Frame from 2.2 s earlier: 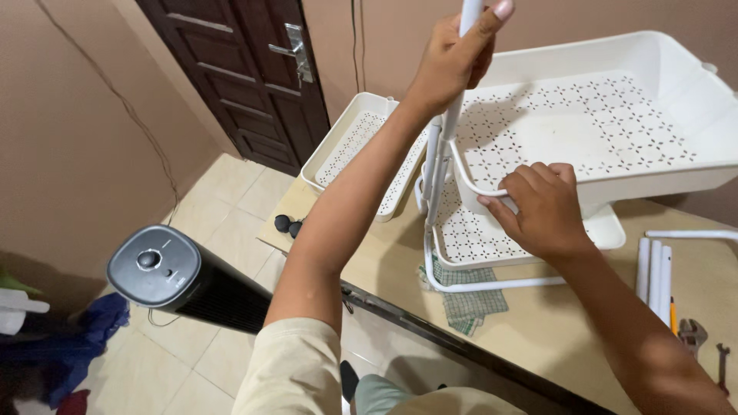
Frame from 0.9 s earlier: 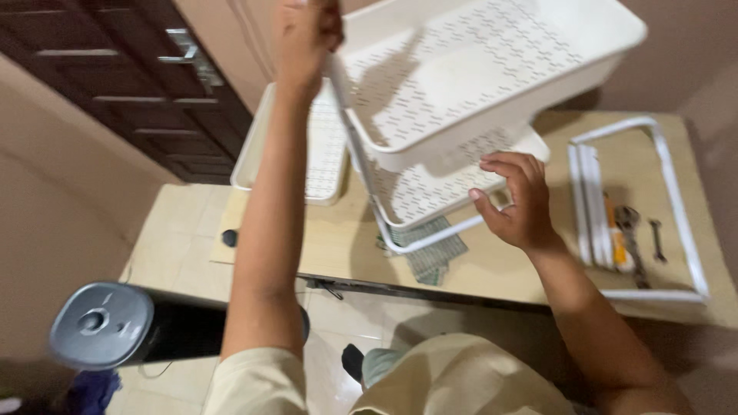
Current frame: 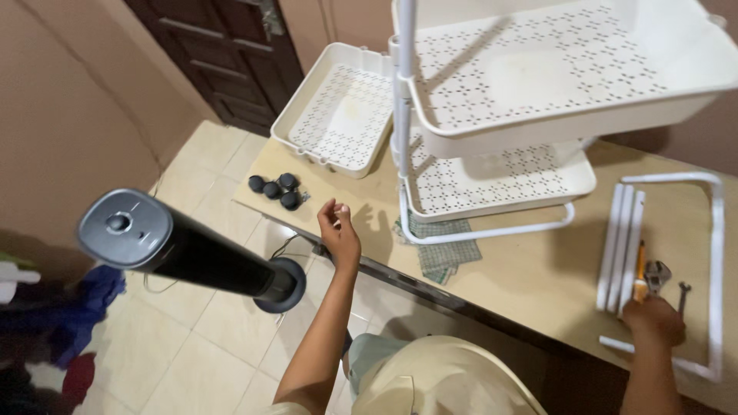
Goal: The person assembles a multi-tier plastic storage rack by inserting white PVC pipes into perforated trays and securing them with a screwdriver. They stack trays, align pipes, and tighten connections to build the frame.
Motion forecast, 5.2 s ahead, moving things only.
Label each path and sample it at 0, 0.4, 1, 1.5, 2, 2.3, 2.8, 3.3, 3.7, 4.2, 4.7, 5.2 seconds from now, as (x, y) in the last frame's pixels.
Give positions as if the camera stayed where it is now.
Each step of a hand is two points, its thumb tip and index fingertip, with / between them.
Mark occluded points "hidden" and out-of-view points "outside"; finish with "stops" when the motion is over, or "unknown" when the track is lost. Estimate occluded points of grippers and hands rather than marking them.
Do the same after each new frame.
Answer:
orange and white screwdriver: (640, 282) (627, 283) (463, 256) (430, 251) (432, 218) (440, 216) (440, 211) (433, 186) (432, 181) (434, 179) stops
small metal screw: hidden hidden hidden hidden (407, 154) (415, 149) (417, 152) (423, 125) (423, 122) (422, 122) (420, 120) (417, 115)
left hand: (343, 208)/(333, 201) (310, 218)/(295, 211) (306, 195)/(306, 189) (334, 185)/(330, 181) (401, 141)/(404, 146) (407, 139)/(407, 142) (412, 141)/(412, 144) (416, 124)/(422, 132) (415, 121)/(422, 130) (413, 120)/(420, 129) (413, 120)/(421, 128) (422, 146)/(428, 145)
right hand: (626, 299)/(638, 311) (599, 313)/(614, 308) (478, 277)/(466, 272) (439, 271)/(432, 260) (445, 256)/(445, 239) (453, 254)/(453, 238) (446, 251)/(458, 231) (438, 229)/(446, 215) (438, 226)/(446, 213) (441, 224)/(450, 210) (463, 215)/(440, 213) (470, 206)/(430, 208)

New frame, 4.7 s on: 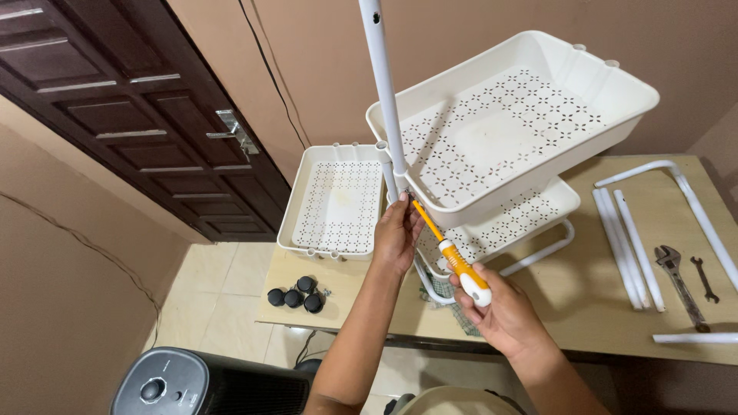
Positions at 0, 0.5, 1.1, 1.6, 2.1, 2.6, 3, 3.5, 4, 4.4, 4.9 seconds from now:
left hand: (403, 196)/(412, 200) (419, 215)/(423, 213) (421, 214)/(424, 215) (421, 218)/(424, 219) (421, 218)/(425, 217) (410, 202)/(397, 183) (407, 193)/(402, 181) stops
right hand: (480, 266)/(457, 270) (483, 256)/(447, 268) (463, 268)/(454, 264) (454, 277)/(462, 265) (466, 267)/(449, 269) (443, 276)/(458, 258) (470, 261)/(451, 265) (450, 270)/(458, 257) (450, 270)/(453, 258) (462, 260)/(452, 259) (456, 271)/(466, 259)

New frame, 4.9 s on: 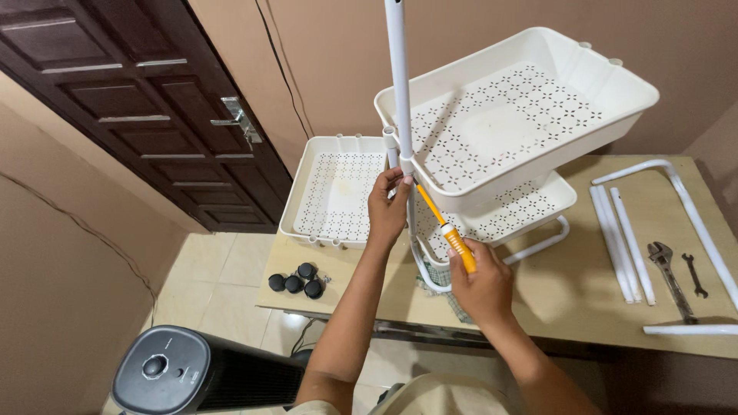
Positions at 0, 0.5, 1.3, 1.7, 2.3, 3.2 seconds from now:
left hand: (409, 180)/(404, 170) (406, 181)/(403, 170) (411, 182)/(405, 169) (411, 182)/(405, 170) (427, 200)/(430, 200) (407, 184)/(404, 163)
right hand: (454, 257)/(465, 246) (457, 251)/(465, 243) (458, 246)/(467, 240) (468, 234)/(454, 244) (447, 246)/(457, 230) (466, 244)/(448, 247)

